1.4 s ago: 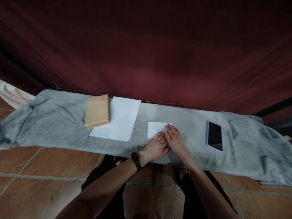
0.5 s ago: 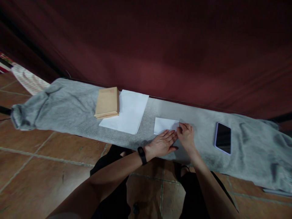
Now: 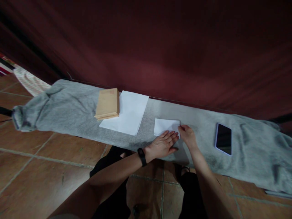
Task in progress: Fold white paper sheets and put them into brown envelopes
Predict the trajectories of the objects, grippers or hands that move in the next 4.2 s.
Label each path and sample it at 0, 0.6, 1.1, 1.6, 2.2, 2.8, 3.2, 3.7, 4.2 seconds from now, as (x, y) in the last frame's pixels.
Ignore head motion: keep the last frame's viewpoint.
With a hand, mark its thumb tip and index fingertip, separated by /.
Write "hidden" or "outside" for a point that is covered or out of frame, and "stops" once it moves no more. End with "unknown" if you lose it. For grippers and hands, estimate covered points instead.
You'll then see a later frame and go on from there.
folded white paper: (167, 128) (177, 121) (168, 129) (166, 126) (169, 130) (167, 128) (168, 130) (165, 129) (165, 129)
left hand: (177, 151)/(178, 139) (176, 131)/(174, 119) (166, 128)/(166, 124) unknown
right hand: (179, 128)/(178, 128) (182, 127)/(179, 123) (176, 129)/(175, 122) (177, 128)/(174, 122) (167, 134)/(166, 126) (169, 136)/(169, 126) (175, 136)/(177, 126) (172, 135)/(172, 124) (169, 135)/(171, 126)

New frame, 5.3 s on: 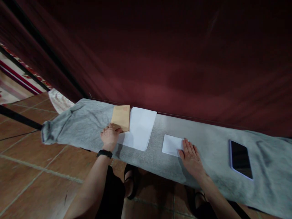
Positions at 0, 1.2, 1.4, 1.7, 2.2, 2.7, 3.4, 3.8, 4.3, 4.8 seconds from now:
folded white paper: (174, 146) (173, 146) (174, 146) (175, 146) (195, 145) stops
brown envelope: (120, 117) (120, 118) (120, 118) (122, 116) (165, 131) (171, 140) (173, 143) (174, 143) (175, 147) (159, 134)
left hand: (121, 129)/(113, 127) (119, 133)/(121, 129) (119, 132)/(120, 130) (125, 126)/(124, 128) (169, 149)/(173, 144) (175, 155)/(178, 132) (170, 154)/(177, 135) (170, 154)/(178, 136) (169, 157)/(178, 138) (153, 142)/(156, 124)
right hand: (180, 152)/(184, 141) (180, 152)/(183, 141) (180, 152)/(183, 141) (181, 150)/(182, 141) (175, 145)/(171, 143) (184, 147)/(180, 146) (193, 143)/(194, 139) (193, 144)/(185, 145) (193, 145)/(185, 145) (189, 143)/(190, 143)

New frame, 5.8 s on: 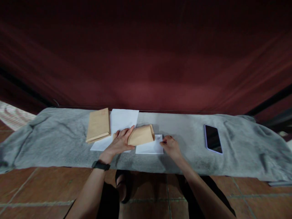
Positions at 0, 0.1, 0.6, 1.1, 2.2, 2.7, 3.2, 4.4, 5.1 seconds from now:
folded white paper: (150, 147) (149, 147) (157, 137) (164, 128) hidden hidden hidden hidden hidden
brown envelope: (136, 136) (136, 136) (136, 135) (136, 136) (149, 140) (150, 139) (152, 135) (161, 136) (160, 136)
left hand: (132, 146)/(133, 127) (133, 146)/(134, 127) (133, 146)/(133, 126) (134, 146)/(134, 126) (151, 153)/(153, 129) (151, 151)/(154, 129) (155, 146)/(154, 127) (155, 143)/(155, 136) (167, 131)/(169, 124)
right hand: (162, 142)/(162, 143) (162, 142)/(161, 142) (167, 135)/(166, 134) (176, 129)/(174, 128) (162, 136)/(160, 140) (164, 138)/(164, 139) (167, 135)/(166, 135) (167, 142)/(164, 134) (163, 149)/(158, 145)

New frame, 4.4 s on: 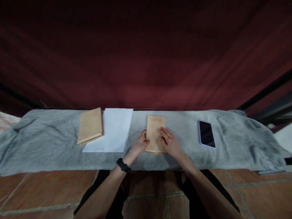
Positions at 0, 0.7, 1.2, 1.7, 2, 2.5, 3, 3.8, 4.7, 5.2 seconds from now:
brown envelope: (156, 134) (155, 134) (156, 134) (155, 134) (155, 135) (155, 134) (154, 136) (155, 134) (155, 134) (164, 129)
left hand: (149, 142)/(149, 134) (162, 128)/(163, 121) (163, 138)/(165, 129) (166, 156)/(167, 145) (171, 166)/(169, 150) (170, 175)/(169, 153) (169, 177)/(169, 158) (156, 156)/(159, 148) (149, 147)/(146, 134) (155, 142)/(152, 132)
right hand: (162, 139)/(159, 131) (158, 147)/(152, 143) (159, 147)/(157, 150) (161, 136)/(157, 132) (157, 136)/(156, 128) (158, 131)/(159, 123) (157, 147)/(154, 138) (157, 135)/(156, 127) (154, 157)/(154, 147) (169, 143)/(170, 145)

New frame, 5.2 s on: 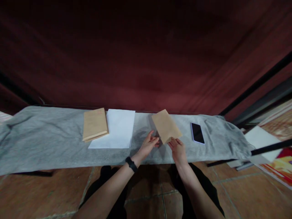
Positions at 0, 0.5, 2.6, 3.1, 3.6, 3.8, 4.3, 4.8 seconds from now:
brown envelope: (166, 127) (158, 131) (163, 126) (180, 130) stops
right hand: (171, 138)/(170, 140) (163, 144)/(160, 143) unknown

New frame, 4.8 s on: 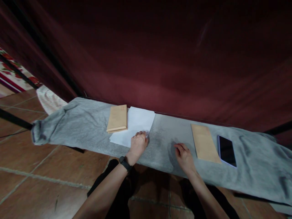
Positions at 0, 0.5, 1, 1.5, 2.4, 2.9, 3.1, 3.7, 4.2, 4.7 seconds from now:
white paper sheet: (135, 127) (166, 138) (172, 140) (173, 140) (169, 139) (170, 140) (171, 140) (171, 140) (172, 137) (173, 132)
left hand: (145, 139)/(146, 137) (172, 146)/(174, 146) (175, 149)/(175, 139) (168, 144)/(168, 136) (165, 130)/(162, 124) (172, 148)/(173, 139) (170, 151)/(170, 142) (157, 141)/(157, 132) (154, 135)/(158, 135) (159, 138)/(156, 142)
right hand: (177, 150)/(173, 147) (179, 146)/(177, 144) (187, 149)/(186, 143) (184, 147)/(182, 139) (171, 127)/(173, 122) (177, 143)/(177, 135) (178, 151)/(177, 142) (187, 148)/(181, 142) (186, 142)/(184, 143) (188, 141)/(186, 144)

